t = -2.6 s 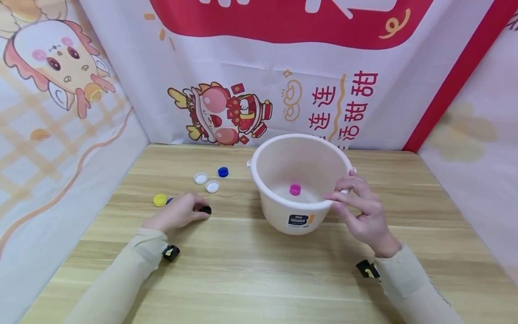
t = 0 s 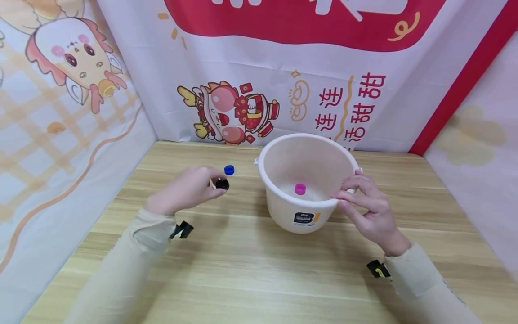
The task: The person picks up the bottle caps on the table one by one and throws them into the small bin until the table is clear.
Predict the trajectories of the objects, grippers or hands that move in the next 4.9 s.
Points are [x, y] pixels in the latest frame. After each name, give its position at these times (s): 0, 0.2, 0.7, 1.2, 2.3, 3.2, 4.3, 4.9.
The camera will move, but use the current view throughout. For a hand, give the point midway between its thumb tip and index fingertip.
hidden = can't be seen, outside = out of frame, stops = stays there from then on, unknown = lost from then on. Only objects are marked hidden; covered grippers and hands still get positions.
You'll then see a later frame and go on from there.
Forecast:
black bottle cap: [222, 184] [233, 176] [269, 158] [292, 151] hidden hidden hidden hidden
left hand: [224, 187] [235, 181] [270, 163] [293, 157] [297, 152] [224, 171] [219, 185] [220, 189]

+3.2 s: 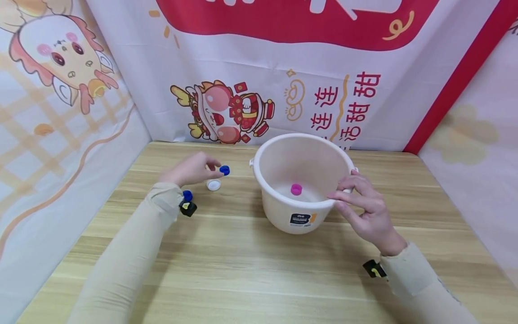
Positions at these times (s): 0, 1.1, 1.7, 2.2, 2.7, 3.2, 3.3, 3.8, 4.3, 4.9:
white bottle cap: [214, 184] [215, 187] [217, 189] [215, 187] [222, 166] [255, 151] [261, 149] [290, 141] [296, 141] hidden
left hand: [219, 172] [214, 186] [215, 190] [214, 188] [224, 167] [256, 154] [263, 152] [291, 143] [297, 142] [285, 145]

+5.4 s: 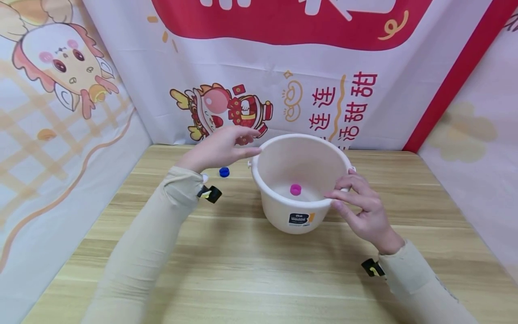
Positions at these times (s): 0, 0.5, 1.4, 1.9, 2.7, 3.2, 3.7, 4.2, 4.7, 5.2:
white bottle cap: hidden [202, 178] [203, 177] [202, 174] [220, 160] [248, 162] [278, 166] [286, 159] [290, 158] hidden
left hand: [257, 144] [220, 160] [202, 177] [201, 174] [224, 158] [251, 160] [279, 165] [288, 158] stops

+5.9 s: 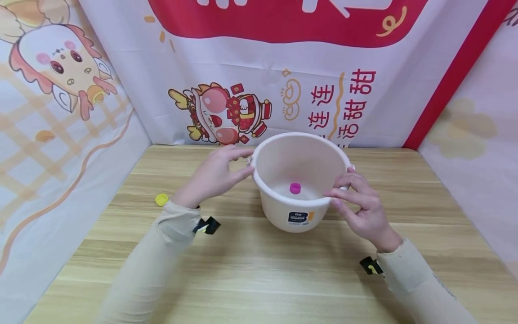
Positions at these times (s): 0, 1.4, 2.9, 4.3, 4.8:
yellow bottle cap: [162, 199] [162, 198] [168, 195] [254, 141] [285, 144]
left hand: [251, 161] [162, 198] [163, 198] [258, 148] [288, 151]

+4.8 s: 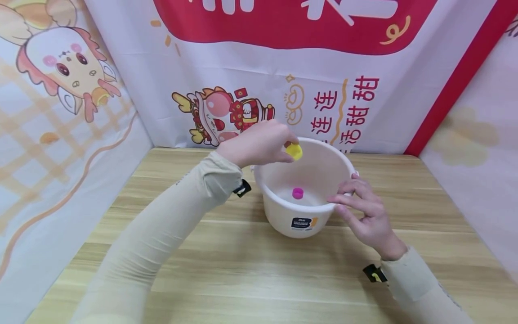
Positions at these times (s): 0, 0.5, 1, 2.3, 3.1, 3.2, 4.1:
yellow bottle cap: [294, 151] [282, 196] stops
left hand: [292, 156] [294, 156] [269, 153] [178, 206] [176, 210] stops

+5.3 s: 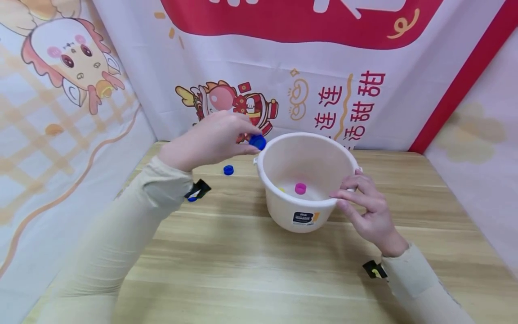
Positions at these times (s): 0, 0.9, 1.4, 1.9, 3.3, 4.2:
blue bottle cap: [257, 141] [299, 141] hidden hidden hidden hidden
left hand: [257, 147] [297, 147] [265, 150] [214, 167] [192, 195] [190, 197]

